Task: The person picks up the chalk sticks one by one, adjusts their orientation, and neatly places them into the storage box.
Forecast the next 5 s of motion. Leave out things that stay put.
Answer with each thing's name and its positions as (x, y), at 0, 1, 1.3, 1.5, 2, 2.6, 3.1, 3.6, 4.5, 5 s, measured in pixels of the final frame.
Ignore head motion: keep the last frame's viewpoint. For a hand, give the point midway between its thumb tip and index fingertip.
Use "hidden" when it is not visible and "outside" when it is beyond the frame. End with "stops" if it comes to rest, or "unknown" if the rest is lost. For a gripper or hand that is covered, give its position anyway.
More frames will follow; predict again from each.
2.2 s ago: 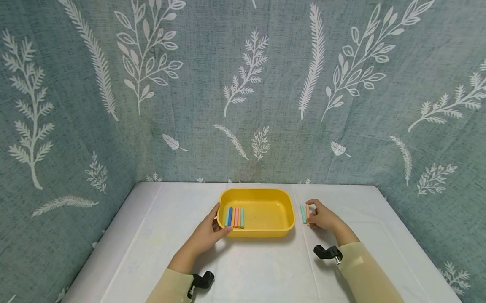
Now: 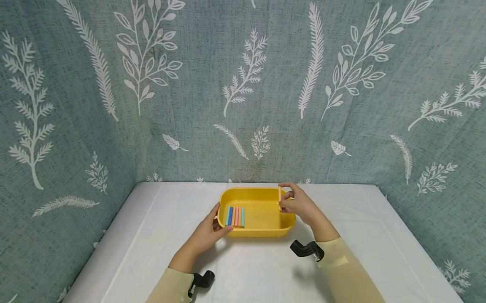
pale orange chalk stick: (280, 199) (253, 209) (250, 213) (249, 215) (247, 216) stops
right hand: (272, 193) (246, 205) (243, 209) (243, 210) (240, 212) (240, 212) (244, 205) (259, 196) (290, 195) (296, 202)

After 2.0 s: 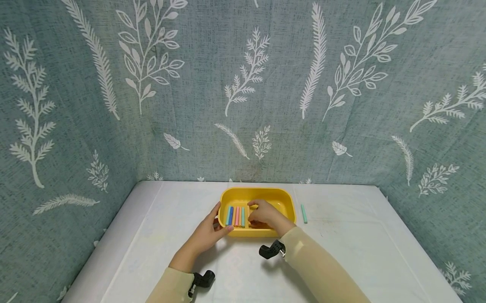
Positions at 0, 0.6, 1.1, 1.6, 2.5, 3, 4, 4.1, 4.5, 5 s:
right hand: (241, 212) (241, 212) (245, 204) (260, 196) (291, 195) (296, 202) (294, 209) stops

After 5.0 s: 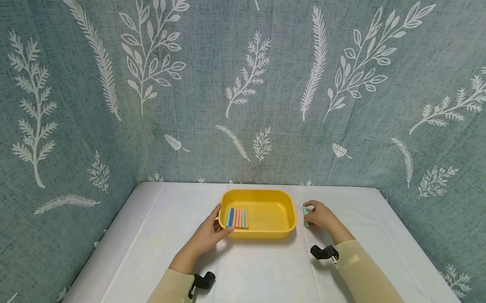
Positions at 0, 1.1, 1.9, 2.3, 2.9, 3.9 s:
mint green chalk stick: (306, 216) (297, 205) (268, 203) (259, 207) (253, 213) (249, 219)
right hand: (297, 212) (289, 199) (261, 198) (251, 202) (246, 210) (244, 211)

